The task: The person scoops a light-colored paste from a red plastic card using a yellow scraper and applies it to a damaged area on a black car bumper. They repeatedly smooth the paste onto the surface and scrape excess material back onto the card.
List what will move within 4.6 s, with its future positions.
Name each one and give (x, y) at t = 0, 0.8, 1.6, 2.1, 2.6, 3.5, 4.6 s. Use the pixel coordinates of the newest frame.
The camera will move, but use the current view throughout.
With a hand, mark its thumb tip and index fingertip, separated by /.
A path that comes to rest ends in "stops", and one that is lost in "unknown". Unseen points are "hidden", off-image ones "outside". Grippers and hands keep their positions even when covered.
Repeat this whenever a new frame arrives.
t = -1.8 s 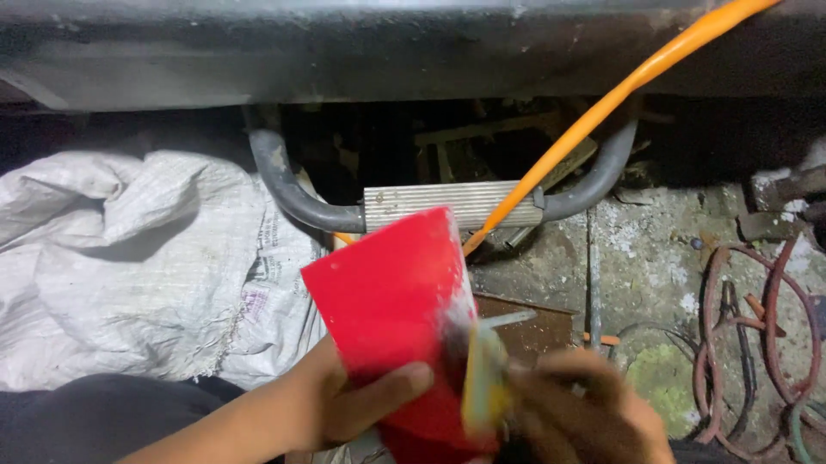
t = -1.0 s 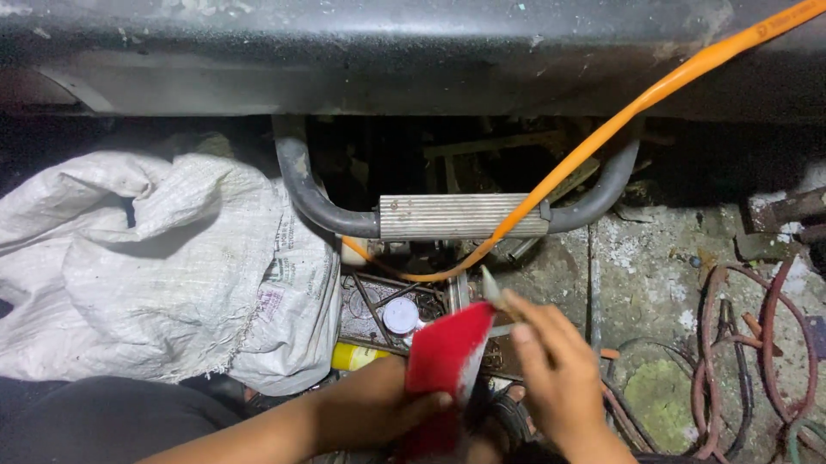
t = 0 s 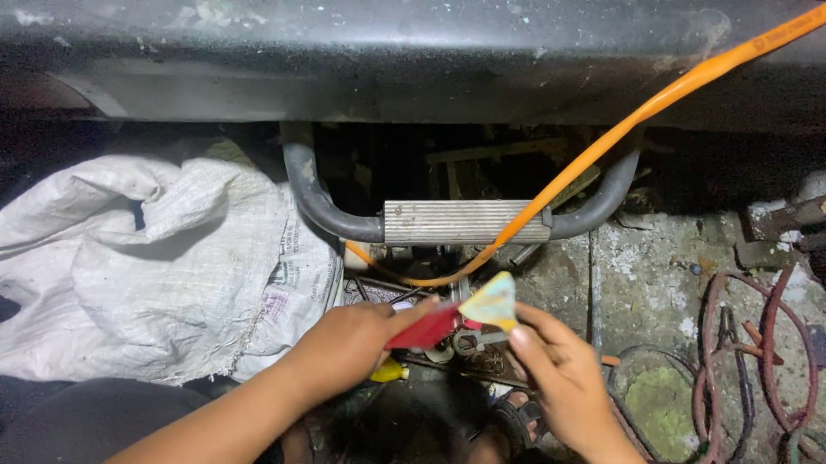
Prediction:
red plastic card: (423, 329) (348, 240) (430, 340) (423, 303) (412, 303) (378, 264) (401, 281)
yellow scraper: (494, 307) (487, 316) (582, 306) (514, 335) (487, 339) (465, 318) (472, 321)
left hand: (395, 351)/(435, 303) (376, 276)/(380, 276) (407, 321)/(455, 324) (362, 257)/(402, 243) (413, 304)/(432, 302) (388, 276)/(410, 297) (411, 296)/(427, 310)
right hand: (513, 336)/(504, 306) (506, 338)/(496, 317) (550, 341)/(539, 326) (486, 366)/(483, 362) (461, 362)/(469, 365) (484, 346)/(475, 311) (491, 348)/(487, 313)

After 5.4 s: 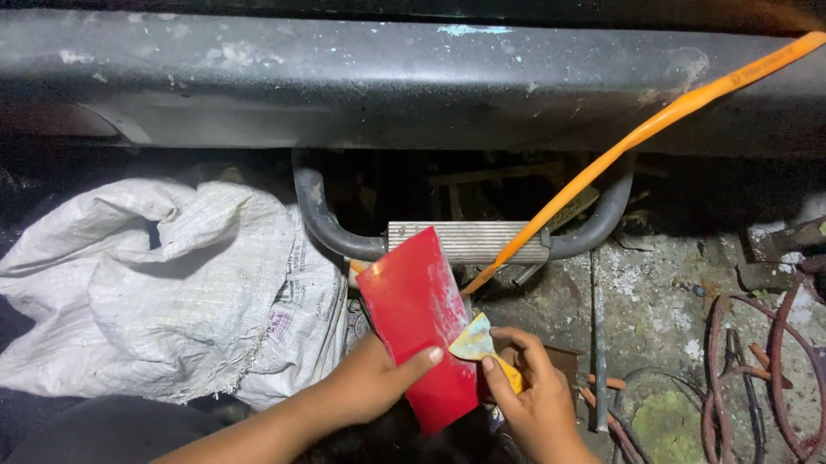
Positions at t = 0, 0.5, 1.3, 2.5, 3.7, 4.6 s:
red plastic card: (419, 329) (460, 391) (404, 301) (425, 335) (438, 357) (400, 314)
yellow scraper: (480, 345) (497, 326) (476, 336) (514, 325) (493, 329) (463, 346)
left hand: (438, 350)/(448, 337) (458, 432)/(439, 444) (422, 323)/(428, 318) (442, 356)/(463, 337) (444, 378)/(429, 386) (422, 340)/(432, 335)
right hand: (488, 363)/(492, 338) (506, 347)/(507, 320) (486, 365)/(490, 324) (523, 348)/(511, 323) (501, 359)/(500, 324) (483, 374)/(475, 343)

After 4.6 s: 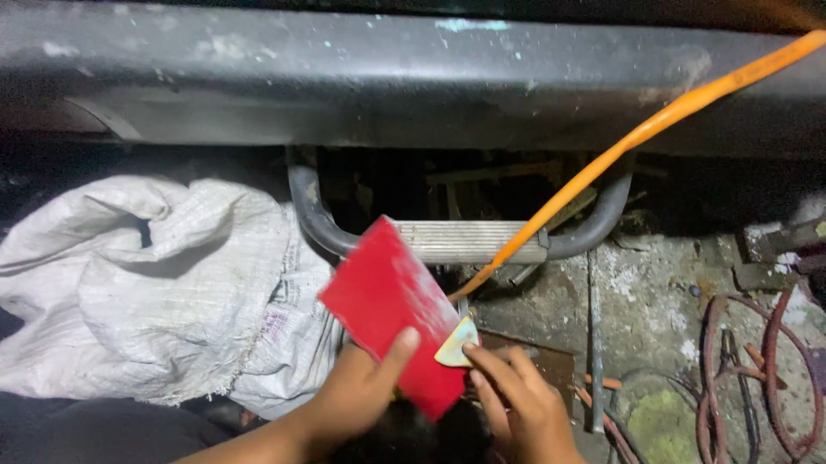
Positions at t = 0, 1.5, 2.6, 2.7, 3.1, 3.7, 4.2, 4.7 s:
red plastic card: (395, 316) (321, 50) (312, 57) (310, 67) (317, 61) (307, 61) (293, 47) (297, 68)
yellow scraper: (460, 348) outside outside outside outside outside outside outside
left hand: (417, 342)/(427, 337) (350, 70)/(408, 83) (335, 83)/(381, 93) (334, 89)/(379, 101) (337, 86)/(382, 95) (325, 77)/(368, 90) (311, 61)/(359, 83) (316, 90)/(356, 104)
right hand: (479, 377)/(471, 346) (647, 79)/outside (635, 18)/outside (641, 72)/outside (551, 9)/outside (530, 1)/outside (540, 44)/outside (561, 49)/outside

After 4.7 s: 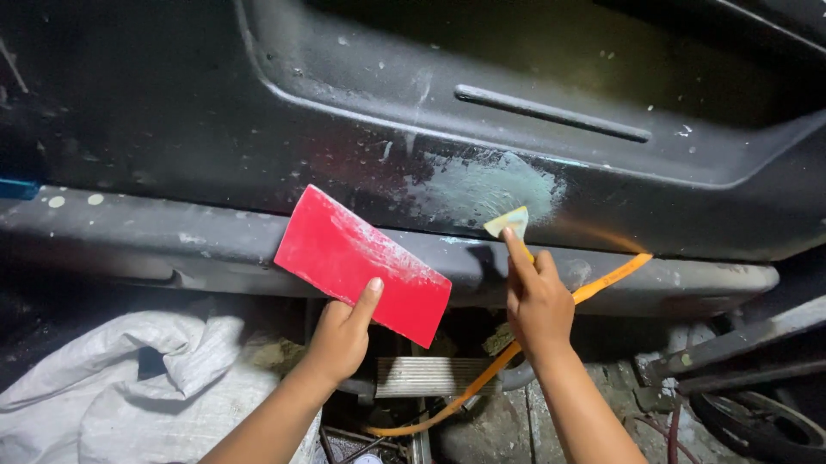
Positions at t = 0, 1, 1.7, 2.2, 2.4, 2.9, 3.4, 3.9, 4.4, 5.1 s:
red plastic card: (361, 264) (345, 277) (345, 288) (442, 305) (499, 235) (476, 203) (453, 242) (492, 208) (484, 223) (487, 211)
yellow scraper: (511, 227) (499, 211) (515, 227) (544, 354) (517, 370) (518, 376) (530, 393) (532, 408) (533, 407) (524, 404)
left hand: (379, 283)/(392, 285) (362, 298)/(376, 322) (360, 310)/(363, 348) (411, 301)/(435, 261) (480, 252)/(527, 214) (477, 220)/(511, 192) (455, 259)/(484, 229) (501, 234)/(532, 197) (478, 247)/(518, 216) (470, 235)/(520, 201)
right hand: (516, 266)/(504, 229) (523, 250)/(497, 215) (533, 277)/(512, 229) (538, 391)/(545, 359) (517, 405)/(520, 374) (517, 408)/(517, 379) (531, 428)/(532, 397) (536, 447)/(536, 412) (535, 446)/(535, 410) (527, 443)/(527, 409)

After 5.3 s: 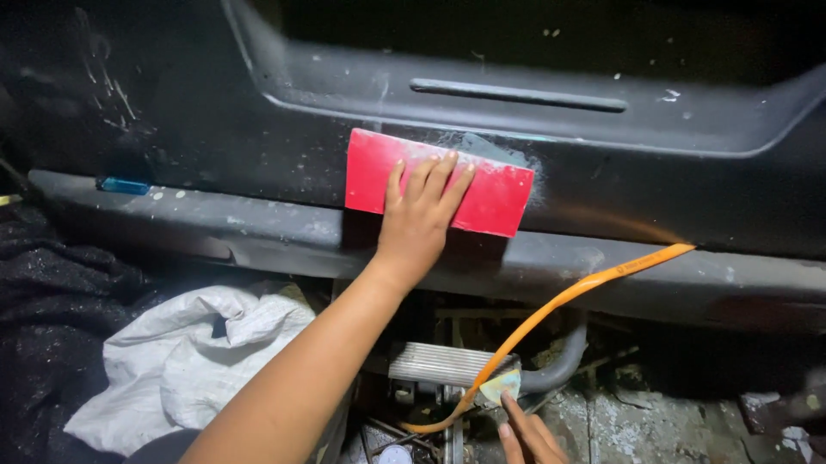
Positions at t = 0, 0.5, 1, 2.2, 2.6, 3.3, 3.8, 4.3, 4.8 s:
red plastic card: (438, 183) (429, 299) (384, 373) (357, 354) (399, 425) (374, 364) (401, 425) (411, 436) (358, 359)
yellow scraper: (503, 389) (514, 398) (447, 404) (443, 437) (445, 426) (441, 421) (452, 424) (453, 412) (447, 426)
left hand: (437, 204)/(469, 168) (404, 324)/(445, 277) (383, 360)/(392, 356) (362, 371)/(368, 376) (402, 434)/(403, 450) (378, 381)/(382, 390) (401, 428)/(416, 432) (409, 427)/(416, 443) (361, 364)/(369, 369)
right hand: (501, 426)/(502, 394) (512, 436)/(515, 402) (454, 441)/(452, 405) (462, 446)/outside (464, 437)/(459, 456) (461, 455)/(446, 420) (468, 432)/(458, 444) (464, 450)/(462, 419) (460, 435)/(452, 447)

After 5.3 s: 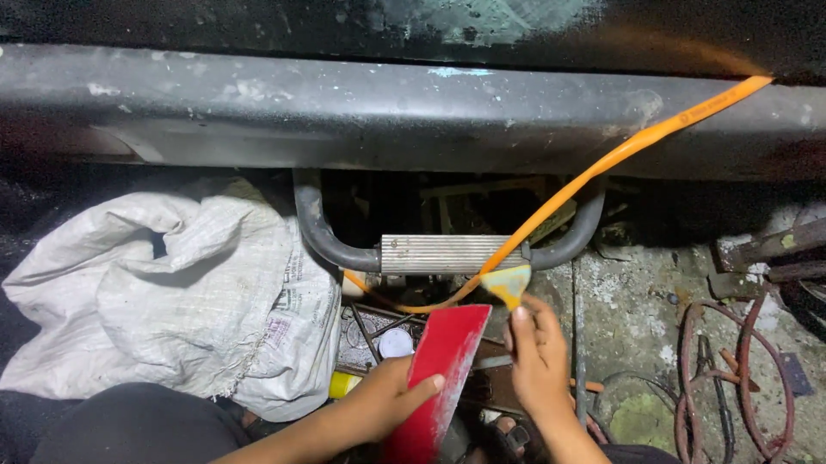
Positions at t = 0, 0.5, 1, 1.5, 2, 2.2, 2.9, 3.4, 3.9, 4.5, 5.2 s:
red plastic card: (436, 380) (342, 271) (413, 311) (417, 345) (355, 276) (436, 356) (402, 328) (376, 305) (434, 322) (351, 273) (433, 316)
yellow scraper: (508, 287) (435, 320) (449, 327) (471, 298) (438, 324) (435, 310) (438, 312) (429, 324) (498, 305) (438, 331) (485, 305)
left hand: (439, 377)/(433, 387) (352, 283)/(359, 304) (410, 331)/(413, 329) (420, 339)/(423, 357) (371, 299)/(374, 282) (404, 375)/(444, 325) (405, 319)/(405, 342) (385, 324)/(396, 292) (394, 350)/(430, 304) (365, 290)/(367, 310) (392, 351)/(430, 307)
right hand: (516, 316)/(510, 304) (464, 351)/(448, 320) (472, 337)/(455, 336) (486, 333)/(485, 303) (460, 339)/(449, 325) (459, 343)/(447, 339) (459, 351)/(455, 318) (452, 340)/(441, 329) (516, 333)/(499, 312) (458, 351)/(445, 328) (508, 330)/(493, 312)

